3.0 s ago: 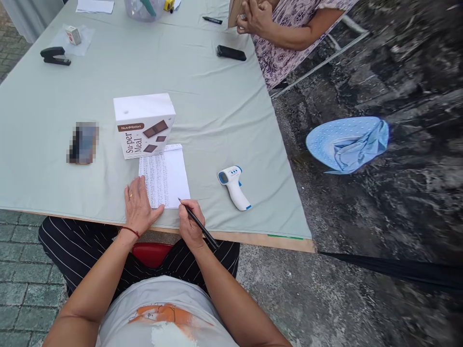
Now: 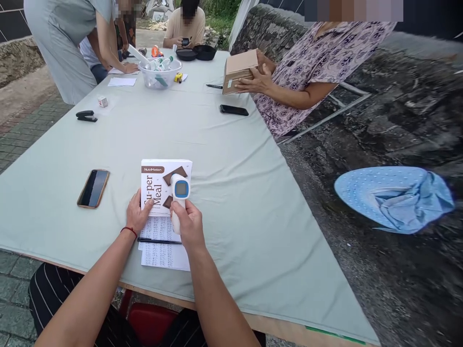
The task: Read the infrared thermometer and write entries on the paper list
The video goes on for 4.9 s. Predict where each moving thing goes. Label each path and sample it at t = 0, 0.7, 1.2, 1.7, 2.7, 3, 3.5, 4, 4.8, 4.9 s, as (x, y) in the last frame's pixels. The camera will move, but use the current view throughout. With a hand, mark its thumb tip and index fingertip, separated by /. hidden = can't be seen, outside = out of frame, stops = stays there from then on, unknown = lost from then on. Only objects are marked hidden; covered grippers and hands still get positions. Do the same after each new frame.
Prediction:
white Super Meal box: (165, 186) (164, 187) (164, 187) (165, 187) (164, 186) (167, 188) (141, 173) (147, 170) (157, 165) (157, 165)
white and blue infrared thermometer: hidden (177, 198) (177, 199) (204, 217) (227, 234) (227, 233) (235, 242) stops
black pen: (159, 241) (159, 241) (159, 241) (159, 241) (159, 241) (159, 241) (158, 243) (203, 227) (201, 207) (203, 201)
left hand: (152, 199)/(150, 190) (151, 198)/(150, 190) (152, 198)/(150, 190) (151, 197)/(148, 189) (155, 200)/(147, 188) (155, 201)/(146, 188) (144, 193)/(126, 180) unknown

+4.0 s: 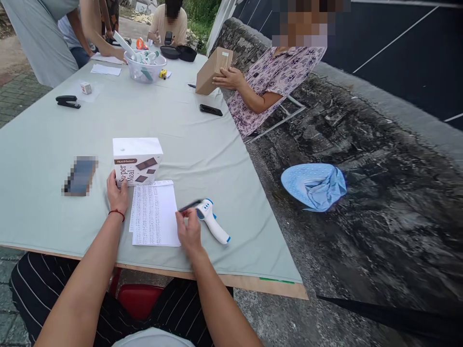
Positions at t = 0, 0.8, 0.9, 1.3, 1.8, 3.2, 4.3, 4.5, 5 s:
white Super Meal box: (138, 157) (148, 151) stops
black pen: (189, 206) (187, 191) (188, 185) (188, 184) (183, 185) stops
right hand: (177, 213)/(177, 212) (173, 182)/(167, 182) (172, 182)/(167, 184) (170, 187)/(170, 187) (169, 189)/(169, 190) stops

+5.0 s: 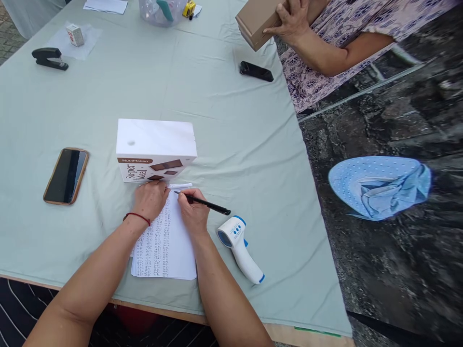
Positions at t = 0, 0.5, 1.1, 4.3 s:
white and blue infrared thermometer: (239, 249) (239, 249) (239, 249) (159, 188)
black pen: (204, 202) (203, 203) (204, 203) (170, 221)
right hand: (181, 194)/(181, 196) (181, 195)/(181, 196) (182, 194)/(182, 196) (153, 182)/(155, 190)

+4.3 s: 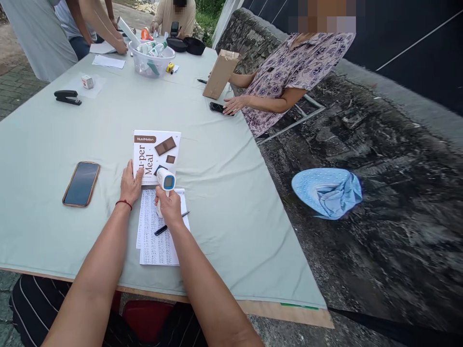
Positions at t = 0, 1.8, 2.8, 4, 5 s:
white and blue infrared thermometer: (163, 185) (230, 218) (235, 226) stops
black pen: (171, 224) (171, 224) (213, 203) (191, 201) (194, 201)
right hand: (157, 186)/(157, 193) (224, 223)/(232, 216) (188, 197)/(190, 198) (175, 197)/(176, 201) (176, 197)/(178, 201)

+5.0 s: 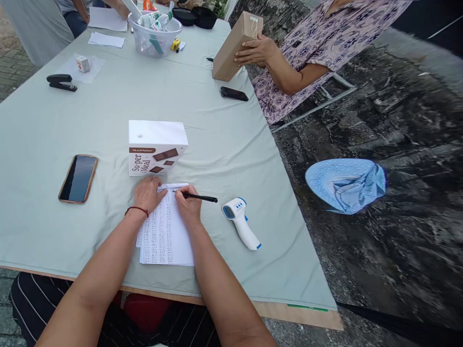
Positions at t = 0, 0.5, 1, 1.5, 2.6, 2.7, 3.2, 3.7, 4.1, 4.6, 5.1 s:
white Super Meal box: (157, 147) (157, 147) (157, 147) (157, 147) (158, 150) (160, 149) (166, 155) stops
white and blue infrared thermometer: (241, 224) (241, 224) (241, 224) (241, 224) (237, 215) (235, 214) (205, 177) (187, 164) (187, 163) (187, 164) (209, 185)
black pen: (197, 197) (195, 197) (198, 197) (204, 199) (172, 231) stops
left hand: (164, 190)/(160, 187) (164, 190)/(160, 187) (163, 190)/(160, 187) (163, 190)/(160, 187) (147, 172)/(133, 150) (149, 171)/(134, 152) (151, 167)/(148, 160) (156, 170)/(152, 164) stops
right hand: (178, 192)/(180, 196) (179, 193)/(181, 196) (180, 192)/(182, 196) (184, 190)/(186, 193) (227, 220)/(246, 209) (229, 220)/(241, 212) (199, 180)/(194, 184) (182, 166)/(178, 168) (181, 165)/(177, 166) (180, 166)/(177, 167) (201, 188)/(197, 186)

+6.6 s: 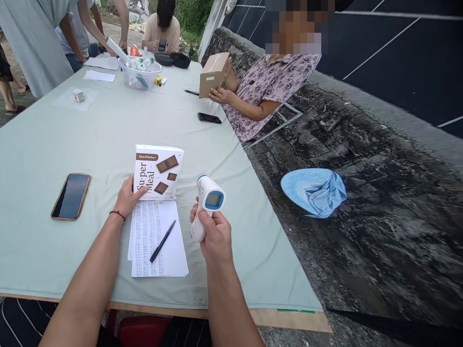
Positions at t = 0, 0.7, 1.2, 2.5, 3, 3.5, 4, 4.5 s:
white and blue infrared thermometer: (206, 203) (203, 203) (203, 204) (229, 233) stops
black pen: (163, 241) (163, 241) (163, 241) (162, 241) (162, 242) (156, 240) (219, 224) (221, 245)
right hand: (199, 209)/(196, 209) (196, 210)/(193, 211) (196, 212)/(193, 211) (182, 233)/(172, 224) (181, 234)/(169, 224) (178, 234)/(171, 231) (195, 229)/(197, 231) (193, 230)/(193, 231)

